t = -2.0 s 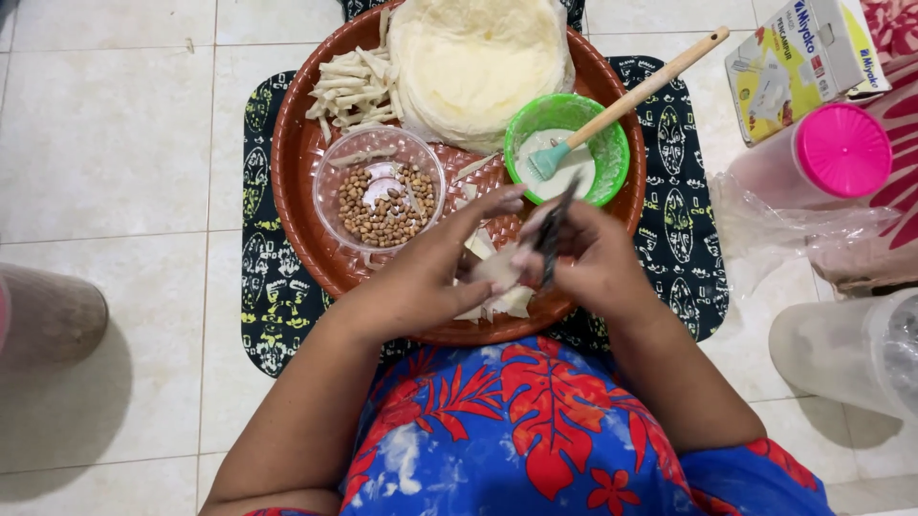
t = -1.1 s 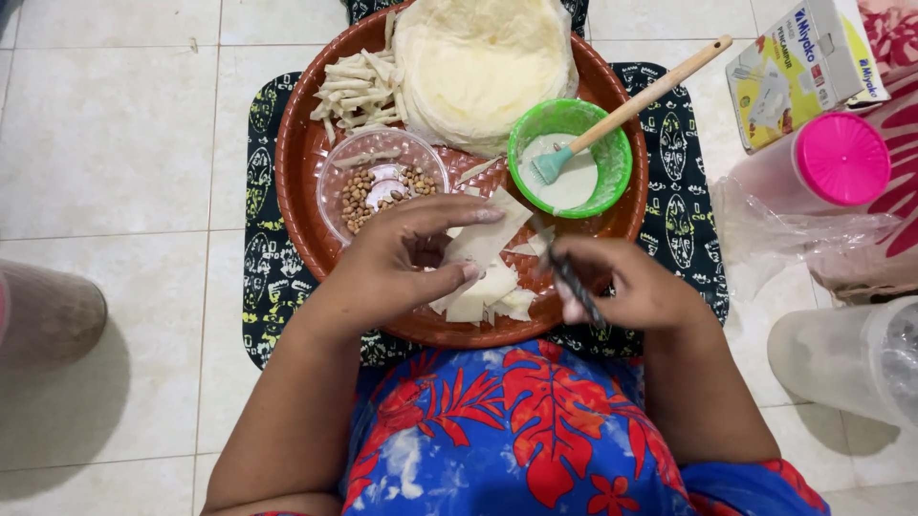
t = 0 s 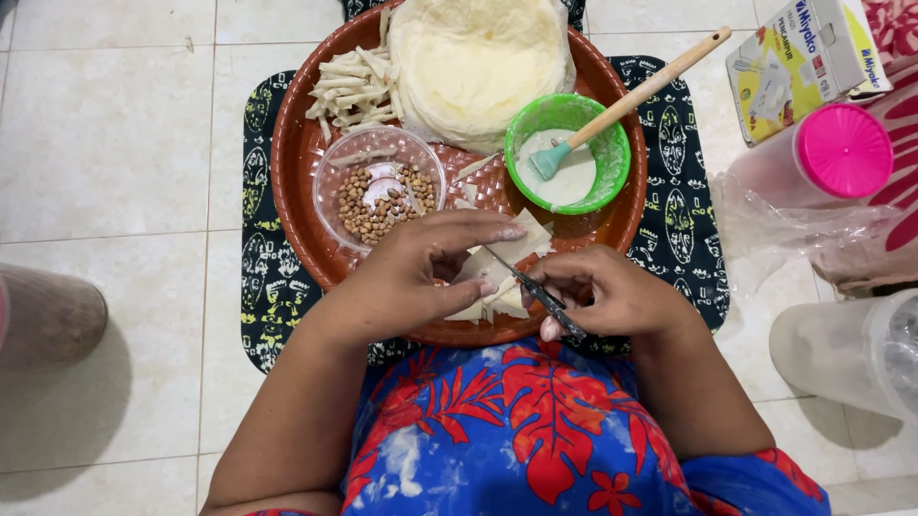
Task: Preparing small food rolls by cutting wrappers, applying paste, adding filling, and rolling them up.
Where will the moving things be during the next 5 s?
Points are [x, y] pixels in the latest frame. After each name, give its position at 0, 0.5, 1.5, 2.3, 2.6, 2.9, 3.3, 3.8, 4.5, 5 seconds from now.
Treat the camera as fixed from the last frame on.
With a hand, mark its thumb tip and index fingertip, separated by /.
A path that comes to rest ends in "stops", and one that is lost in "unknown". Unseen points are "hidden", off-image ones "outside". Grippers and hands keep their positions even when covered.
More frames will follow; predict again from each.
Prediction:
black-handled scissors: [536, 290] [595, 285] [584, 240] [532, 289] [549, 288] [567, 249] [561, 225] [565, 223] [537, 238] [564, 238]
thin pale wrapper strip: [496, 255] [499, 268] [495, 232] [496, 246] [473, 252] hidden hidden hidden hidden hidden
thin pale wrapper strip: hidden hidden hidden hidden hidden hidden hidden hidden [474, 265] [501, 261]
left hand: [484, 285]/[509, 234] [481, 286]/[515, 226] [484, 267]/[505, 220] [486, 276]/[504, 219] [465, 281]/[487, 228] [439, 318]/[460, 282] [475, 291]/[511, 261] [450, 246]/[465, 203] [470, 229]/[477, 185] [490, 255]/[497, 202]
right hand: [544, 338]/[538, 305] [590, 319]/[581, 294] [566, 286]/[559, 236] [542, 339]/[549, 307] [561, 334]/[553, 301] [563, 288]/[562, 263] [554, 265]/[551, 235] [553, 262]/[553, 231] [511, 266]/[519, 225] [502, 276]/[524, 233]

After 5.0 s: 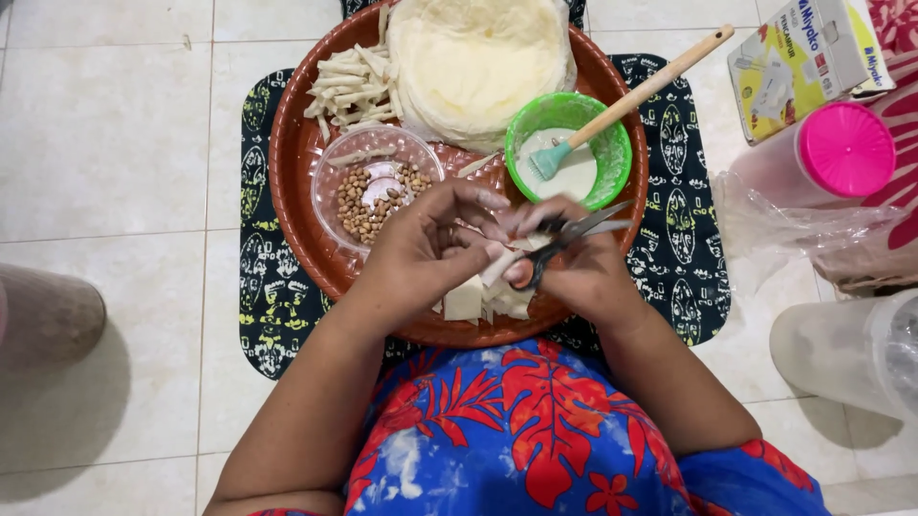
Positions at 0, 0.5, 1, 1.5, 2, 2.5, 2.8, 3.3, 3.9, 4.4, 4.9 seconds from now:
black-handled scissors: [564, 238] [565, 217] [544, 249] [577, 298] [576, 292] [579, 287] [573, 280] [568, 230] [616, 182] [599, 283] [579, 270]
thin pale wrapper strip: [501, 261] [507, 217] [471, 230] [498, 259] [517, 274] [524, 275] [523, 274] [534, 277] [530, 243] [526, 228] [533, 233]
left hand: [489, 255]/[496, 201] [523, 246]/[500, 179] [470, 229]/[474, 200] [493, 270]/[514, 227] [506, 288]/[517, 196] [517, 291]/[525, 196] [517, 293]/[526, 198] [535, 301]/[545, 205] [517, 273]/[543, 226] [524, 263]/[548, 193] [531, 269]/[564, 206]
right hand: [501, 275]/[523, 232] [505, 250]/[533, 218] [533, 308]/[528, 263] [577, 342]/[571, 303] [589, 345]/[587, 310] [592, 332]/[589, 302] [585, 322]/[585, 296] [547, 290]/[545, 241] [572, 233]/[583, 168] [601, 328]/[586, 286] [592, 307]/[591, 282]

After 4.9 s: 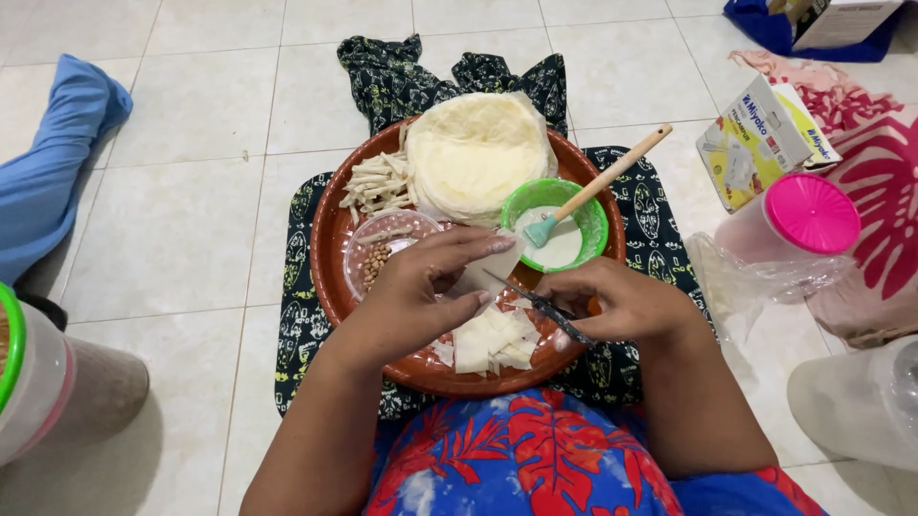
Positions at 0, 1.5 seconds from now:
black-handled scissors: [544, 307] [562, 231]
thin pale wrapper strip: [488, 268] [479, 299]
left hand: [489, 298]/[509, 245] [478, 303]/[471, 270]
right hand: [555, 337]/[557, 318] [531, 270]/[538, 233]

